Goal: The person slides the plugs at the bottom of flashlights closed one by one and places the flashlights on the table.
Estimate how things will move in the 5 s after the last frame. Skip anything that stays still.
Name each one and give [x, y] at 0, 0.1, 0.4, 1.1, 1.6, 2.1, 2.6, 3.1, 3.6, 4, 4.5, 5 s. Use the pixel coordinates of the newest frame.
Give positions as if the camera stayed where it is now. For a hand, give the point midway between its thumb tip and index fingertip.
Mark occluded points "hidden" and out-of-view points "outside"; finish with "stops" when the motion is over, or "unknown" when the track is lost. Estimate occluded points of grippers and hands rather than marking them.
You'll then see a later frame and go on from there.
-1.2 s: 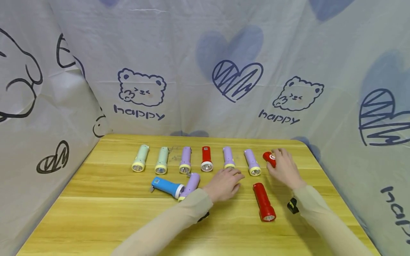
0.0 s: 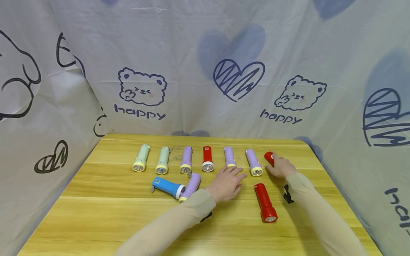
red flashlight with white rim: [274, 162] [274, 162] [274, 162] [276, 166] [267, 159] [251, 160] [238, 165] [235, 169] stops
right hand: [265, 157] [265, 157] [267, 159] [268, 160] [258, 154] [244, 155] [231, 161] [227, 165] [226, 167] [227, 168] [226, 173] [228, 172]

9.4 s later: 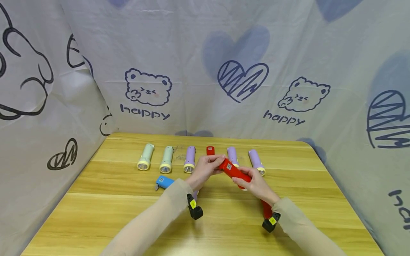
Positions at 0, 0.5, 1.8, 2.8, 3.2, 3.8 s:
red flashlight with white rim: [235, 174] [235, 174] [232, 176] [234, 183] [238, 184] [240, 190]
left hand: [223, 156] [224, 156] [223, 157] [225, 161] [222, 163] [218, 168]
right hand: [230, 173] [229, 173] [225, 177] [225, 179] [230, 181] [234, 187]

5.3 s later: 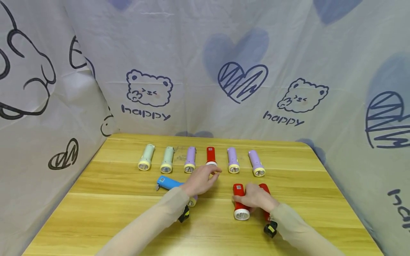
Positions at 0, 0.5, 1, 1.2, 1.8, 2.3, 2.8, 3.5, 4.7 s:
purple flashlight with yellow rim: [194, 194] [194, 194] [194, 194] [194, 194] [194, 194] [194, 194] [195, 190] [196, 189] [203, 190]
left hand: [219, 170] [217, 170] [209, 169] [203, 169] [180, 169] [166, 171] [161, 173] stops
right hand: [236, 196] [236, 194] [231, 182] [222, 176] [191, 176] [178, 180] [176, 184] [179, 189] [183, 192]

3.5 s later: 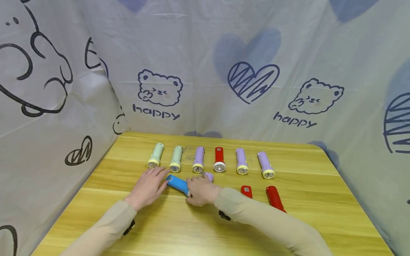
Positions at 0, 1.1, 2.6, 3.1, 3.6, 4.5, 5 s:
purple flashlight with yellow rim: [204, 189] [211, 190] [226, 201] [224, 200] [220, 190] [228, 169] [230, 168]
left hand: [170, 173] [171, 174] [180, 176] [182, 177] [185, 175] [211, 175] [214, 170]
right hand: [187, 189] [191, 191] [223, 198] [221, 197] [215, 187] [224, 165] [225, 165]

